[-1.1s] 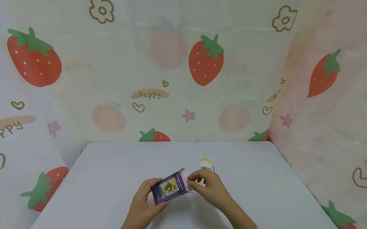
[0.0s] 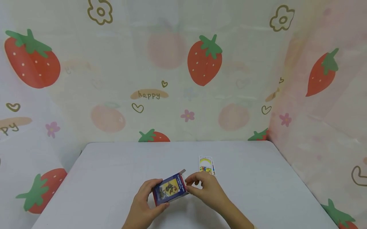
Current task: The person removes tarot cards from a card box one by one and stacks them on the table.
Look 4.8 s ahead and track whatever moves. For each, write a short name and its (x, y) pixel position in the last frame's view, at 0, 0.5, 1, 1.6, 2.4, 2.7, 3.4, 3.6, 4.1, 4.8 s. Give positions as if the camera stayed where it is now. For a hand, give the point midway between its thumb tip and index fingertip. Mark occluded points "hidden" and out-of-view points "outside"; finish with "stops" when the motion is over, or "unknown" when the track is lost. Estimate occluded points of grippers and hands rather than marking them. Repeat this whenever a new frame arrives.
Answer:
red-orange tarot card: (184, 181) (184, 181) (185, 181) (186, 179) (189, 178) (191, 177) (194, 175) (195, 173) (198, 173) (205, 168)
right hand: (183, 180) (184, 179) (185, 177) (188, 174) (195, 170) (197, 168) (202, 164) (203, 163) (207, 160) (214, 156)

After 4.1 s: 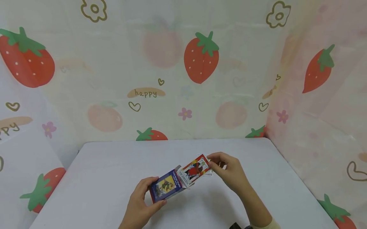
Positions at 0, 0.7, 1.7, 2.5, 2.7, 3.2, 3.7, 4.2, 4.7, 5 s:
red-orange tarot card: (194, 170) (202, 166) (205, 158) (204, 157) (204, 157) (204, 158) (204, 159) stops
right hand: (204, 158) (211, 154) (211, 146) (207, 144) (207, 144) (206, 145) (205, 145) (203, 146) stops

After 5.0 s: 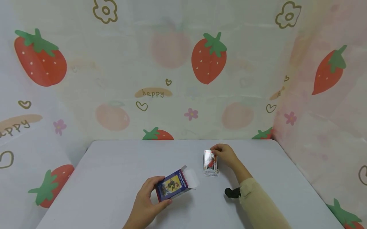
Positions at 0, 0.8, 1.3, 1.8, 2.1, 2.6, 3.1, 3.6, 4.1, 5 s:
right hand: (208, 148) (208, 150) (207, 150) (206, 151) (206, 151) (208, 148) (207, 148) (207, 150) (204, 154) (198, 166)

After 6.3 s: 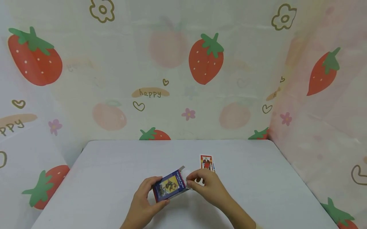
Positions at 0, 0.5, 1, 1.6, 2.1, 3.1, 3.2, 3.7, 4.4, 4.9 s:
pale tarot card with red-robed figure: hidden hidden hidden (185, 180) (186, 179) (188, 177) (188, 176) (189, 175) (191, 174) (193, 172)
right hand: (185, 177) (183, 178) (184, 178) (184, 178) (186, 176) (190, 172) (191, 171) (194, 169) (199, 164) (202, 163)

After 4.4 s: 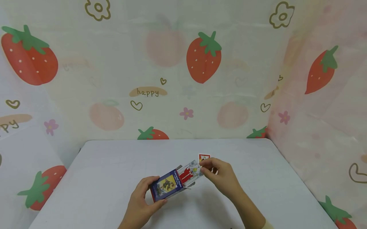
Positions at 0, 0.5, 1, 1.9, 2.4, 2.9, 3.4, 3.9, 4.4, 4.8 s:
pale tarot card with red-robed figure: (189, 173) (191, 171) (193, 171) (198, 169) (204, 165) (205, 158) (205, 158) (205, 158) stops
right hand: (198, 164) (200, 162) (203, 160) (208, 156) (211, 152) (210, 146) (208, 144) (206, 144) stops

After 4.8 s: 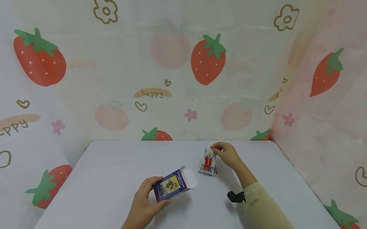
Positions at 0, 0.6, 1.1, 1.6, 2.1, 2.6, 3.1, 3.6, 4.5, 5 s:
blue tarot card box: (170, 186) (170, 186) (171, 186) (171, 186) (171, 186) (171, 186) (172, 185) (173, 185) (166, 182) (164, 180)
left hand: (166, 183) (166, 183) (167, 183) (167, 183) (167, 183) (167, 183) (167, 183) (169, 182) (162, 180) (160, 177)
right hand: (208, 146) (208, 148) (208, 149) (207, 151) (206, 151) (205, 151) (205, 152) (206, 151) (209, 157) (210, 163)

